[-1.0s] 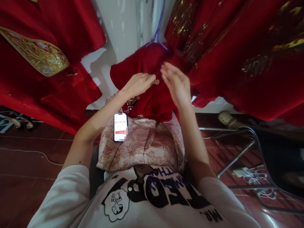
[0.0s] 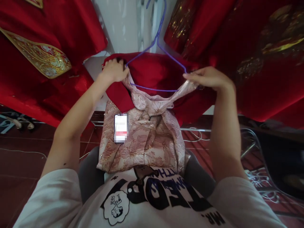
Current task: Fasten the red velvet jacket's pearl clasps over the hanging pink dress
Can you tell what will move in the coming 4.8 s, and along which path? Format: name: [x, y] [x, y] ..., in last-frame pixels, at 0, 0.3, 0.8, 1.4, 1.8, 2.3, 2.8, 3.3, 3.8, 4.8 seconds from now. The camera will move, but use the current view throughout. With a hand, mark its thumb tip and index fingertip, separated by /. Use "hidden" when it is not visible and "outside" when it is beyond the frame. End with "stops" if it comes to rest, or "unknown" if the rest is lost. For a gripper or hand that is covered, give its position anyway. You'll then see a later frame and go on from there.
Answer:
red velvet jacket: [154, 77] [154, 79] [156, 87] stops
left hand: [134, 65]/[124, 66] [120, 55]/[119, 75] [120, 72]/[120, 76] [120, 89]/[121, 93] [136, 91]/[136, 93] [134, 92]/[133, 93] [135, 92]/[134, 95] [133, 91]/[132, 94] [133, 92]/[132, 94] [135, 92]/[134, 94]
right hand: [182, 77]/[186, 83] [185, 75]/[186, 77] [193, 78]/[188, 76] [197, 88]/[192, 88] [195, 94]/[193, 89] [203, 90]/[202, 86] [202, 82]/[200, 77] [207, 87]/[203, 83] [205, 84]/[201, 79] [188, 70]/[184, 70]

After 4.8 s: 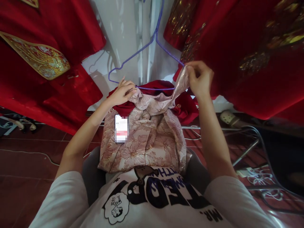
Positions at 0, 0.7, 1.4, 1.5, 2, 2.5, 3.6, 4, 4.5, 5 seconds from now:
red velvet jacket: [158, 87] [158, 87] [158, 87] [158, 87] [158, 87] [158, 87] [147, 81] [146, 81] [152, 73] [152, 75]
pink brocade dress: [145, 132] [145, 132] [145, 132] [145, 131] [145, 131] [144, 131] [145, 142] stops
left hand: [135, 91]/[134, 93] [112, 75]/[108, 81] [111, 73]/[108, 79] [109, 75]/[106, 80] [114, 65]/[110, 72] [113, 64]/[112, 72] [139, 66]/[131, 69] [136, 70]/[125, 67] [135, 72]/[127, 75] [138, 77]/[132, 78]
right hand: [188, 68]/[184, 67] [186, 67]/[189, 69] [185, 68]/[188, 70] [185, 68]/[188, 69] [184, 68]/[188, 70] [184, 68]/[188, 70] [171, 68]/[176, 78] [160, 95]/[161, 95] [213, 71]/[207, 61] [167, 89]/[167, 87]

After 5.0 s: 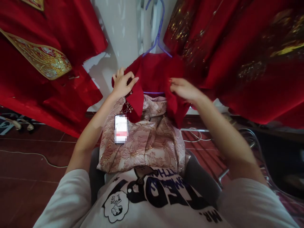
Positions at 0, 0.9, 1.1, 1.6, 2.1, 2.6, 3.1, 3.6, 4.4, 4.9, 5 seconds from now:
left hand: [139, 79]/[133, 80] [151, 87]/[151, 82] [149, 89]/[146, 84] [149, 91]/[147, 87] [151, 90]/[152, 87] [151, 91]/[153, 89] [152, 94]/[150, 88] [152, 99]/[156, 97] [131, 102]/[134, 100] [133, 102]/[136, 98] [134, 101]/[136, 97]
right hand: [167, 91]/[167, 89] [150, 91]/[148, 83] [150, 91]/[151, 83] [153, 88]/[152, 84] [152, 89]/[153, 83] [153, 90]/[153, 82] [149, 94]/[157, 80] [157, 107]/[162, 98] [139, 104]/[145, 102] [141, 109]/[135, 102] [139, 110]/[134, 100]

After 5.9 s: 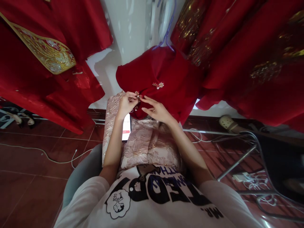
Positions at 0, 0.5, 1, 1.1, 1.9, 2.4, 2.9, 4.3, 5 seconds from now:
left hand: [136, 101]/[136, 97] [137, 113]/[138, 111] [138, 113]/[140, 111] [138, 113]/[140, 112] [138, 112]/[140, 111] [138, 113]/[139, 112] [137, 115]/[135, 114] [137, 95]/[141, 94] [152, 90]/[153, 84]
right hand: [143, 108]/[139, 99] [153, 115]/[152, 112] [150, 115]/[150, 113] [148, 114]/[148, 115] [143, 113]/[139, 112] [146, 115]/[139, 114] [152, 110]/[147, 112] [152, 108]/[148, 110] [155, 108]/[150, 110]

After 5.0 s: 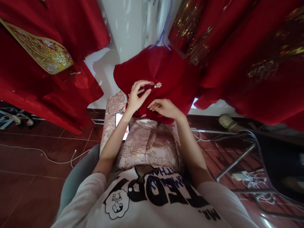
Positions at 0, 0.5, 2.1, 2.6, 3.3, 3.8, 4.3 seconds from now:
red velvet jacket: [157, 79] [161, 79] [158, 73] [159, 69] [161, 75] [161, 82] [161, 82]
pink brocade dress: [145, 141] [145, 141] [145, 141] [145, 141] [146, 130] stops
left hand: [150, 89]/[151, 84] [157, 87]/[161, 84] [151, 85]/[146, 85] unknown
right hand: [153, 108]/[148, 110] [153, 108]/[148, 109] [150, 69]/[162, 68] [180, 75]/[185, 79] [199, 70]/[197, 71] [193, 69]/[190, 72] [202, 78]/[198, 78]

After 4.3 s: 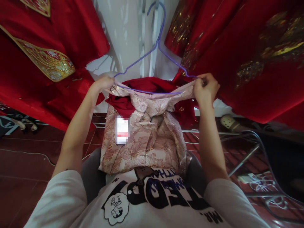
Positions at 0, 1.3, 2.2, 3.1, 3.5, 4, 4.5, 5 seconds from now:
red velvet jacket: [153, 85] [153, 85] [153, 85] [153, 85] [153, 85] [153, 85] [148, 95] [150, 82]
right hand: [198, 81]/[194, 81] [203, 95]/[203, 92] [207, 96]/[205, 92] [184, 72]/[184, 66] [186, 71]/[183, 68] unknown

